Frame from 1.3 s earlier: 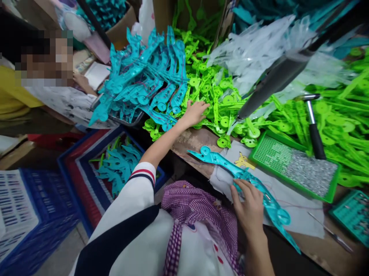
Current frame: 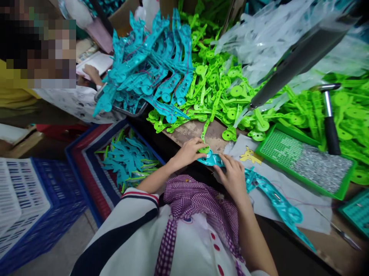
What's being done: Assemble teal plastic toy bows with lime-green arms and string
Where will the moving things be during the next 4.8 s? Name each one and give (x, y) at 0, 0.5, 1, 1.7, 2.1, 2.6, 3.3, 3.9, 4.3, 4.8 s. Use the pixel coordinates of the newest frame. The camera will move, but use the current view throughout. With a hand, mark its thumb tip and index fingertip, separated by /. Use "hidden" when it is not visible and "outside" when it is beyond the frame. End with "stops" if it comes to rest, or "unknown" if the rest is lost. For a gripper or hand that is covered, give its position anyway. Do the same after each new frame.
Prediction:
teal plastic bow body: (250, 177) (250, 177) (247, 174) (245, 174) (248, 175) (251, 176) (251, 177) (251, 173) (243, 175) (243, 175)
thin dark red string: (288, 199) (288, 199) (288, 199) (288, 199) (288, 199) (288, 199) (288, 199) (288, 199) (243, 172) (210, 152)
left hand: (207, 157)/(209, 148) (212, 157)/(214, 148) (206, 155)/(208, 145) (202, 157)/(207, 150) (198, 171)/(190, 161) (201, 152)/(201, 157) (196, 143)/(194, 144) (216, 144)/(214, 143) (209, 166)/(209, 166) (202, 151)/(202, 153)
right hand: (214, 166)/(217, 154) (214, 163)/(217, 153) (212, 161)/(214, 151) (211, 162)/(213, 151) (222, 175)/(226, 157) (222, 172)/(224, 157) (232, 166)/(231, 156) (217, 165)/(224, 147) (201, 168)/(204, 150) (225, 156)/(225, 155)

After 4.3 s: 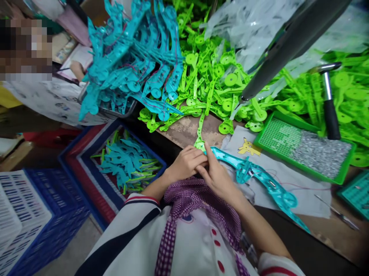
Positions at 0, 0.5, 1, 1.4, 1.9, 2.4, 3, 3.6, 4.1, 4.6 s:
thin dark red string: (246, 168) (212, 151) (197, 151) (202, 148) (208, 133) (207, 131) (207, 131) (206, 130) (206, 134) (203, 134)
left hand: (207, 164)/(207, 164) (199, 148)/(199, 151) (198, 158)/(197, 158) (203, 149)/(200, 152) (205, 146)/(206, 141) (205, 148)/(206, 143) (205, 148)/(206, 142) (205, 148)/(206, 143) (205, 148)/(205, 143) (203, 127)/(205, 126)
right hand: (199, 167)/(201, 147) (223, 153)/(223, 151) (196, 155)/(195, 151) (200, 150)/(200, 152) (205, 126)/(209, 128) (204, 126)/(207, 130) (204, 127)/(207, 129) (204, 126)/(206, 129) (207, 126)/(210, 128) (200, 134)/(204, 133)

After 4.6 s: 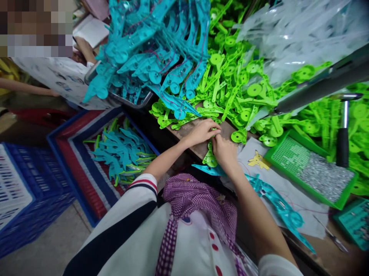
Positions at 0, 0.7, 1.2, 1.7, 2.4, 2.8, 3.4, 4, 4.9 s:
thin dark red string: (213, 138) (215, 143) (218, 141) (217, 141) (213, 145) (214, 147) (211, 153) (212, 156) (215, 160)
left hand: (218, 132)/(220, 131) (214, 133)/(216, 133) (212, 134)/(216, 134) (213, 134)/(217, 134) (212, 134)/(218, 134) (209, 146)/(216, 136) stops
right hand: (213, 138)/(215, 138) (217, 145)/(216, 144) (221, 143)/(219, 147) (222, 142)/(218, 142) (212, 147)/(215, 150) (209, 147)/(216, 150) (210, 158)/(208, 157) (215, 164)/(212, 160) (225, 181)/(219, 169)

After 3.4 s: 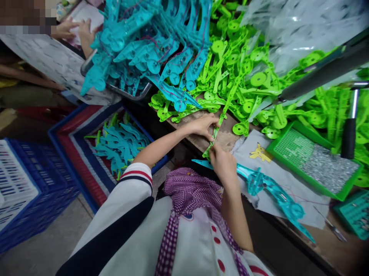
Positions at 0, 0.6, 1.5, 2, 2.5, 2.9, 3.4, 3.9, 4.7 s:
thin dark red string: (212, 146) (213, 149) (216, 152) (216, 154) (223, 158) (224, 159) (228, 158) (234, 164) (241, 167)
left hand: (211, 139)/(217, 129) (211, 140)/(219, 128) (212, 141)/(219, 128) (211, 140)/(218, 128) (212, 141)/(223, 129) (215, 141)/(223, 139) (223, 162)/(220, 164) stops
right hand: (211, 150)/(209, 150) (216, 156)/(213, 152) (225, 173)/(220, 161) (224, 173)/(218, 163) (232, 167)/(231, 164) (231, 163)/(231, 162) (230, 162)/(232, 163) (240, 167)/(241, 170) (244, 171)/(245, 165)

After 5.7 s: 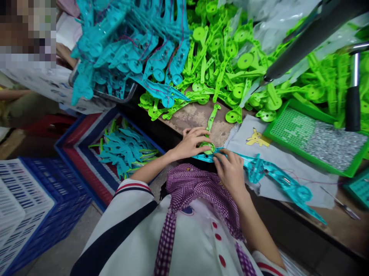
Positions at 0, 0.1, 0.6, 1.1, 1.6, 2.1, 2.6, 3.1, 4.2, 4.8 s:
thin dark red string: (214, 149) (214, 149) (208, 135) (204, 132) (207, 131) (212, 132) (208, 135) (209, 133) (210, 140) (209, 139)
left hand: (210, 149)/(211, 144) (209, 146)/(210, 143) (205, 139)/(209, 138) (201, 140)/(205, 132) (203, 142)/(206, 126) (210, 138)/(208, 130) (208, 140)/(207, 139) (205, 139)/(206, 140) (212, 135)/(212, 134) (208, 138)/(210, 135)
right hand: (214, 158)/(214, 155) (214, 159)/(214, 155) (211, 136)/(209, 135) (206, 133)/(203, 133) (208, 133)/(208, 134) (213, 131)/(213, 132) (210, 132)/(210, 133) (206, 134)/(212, 130) (212, 146)/(210, 144) (209, 142)/(210, 144)

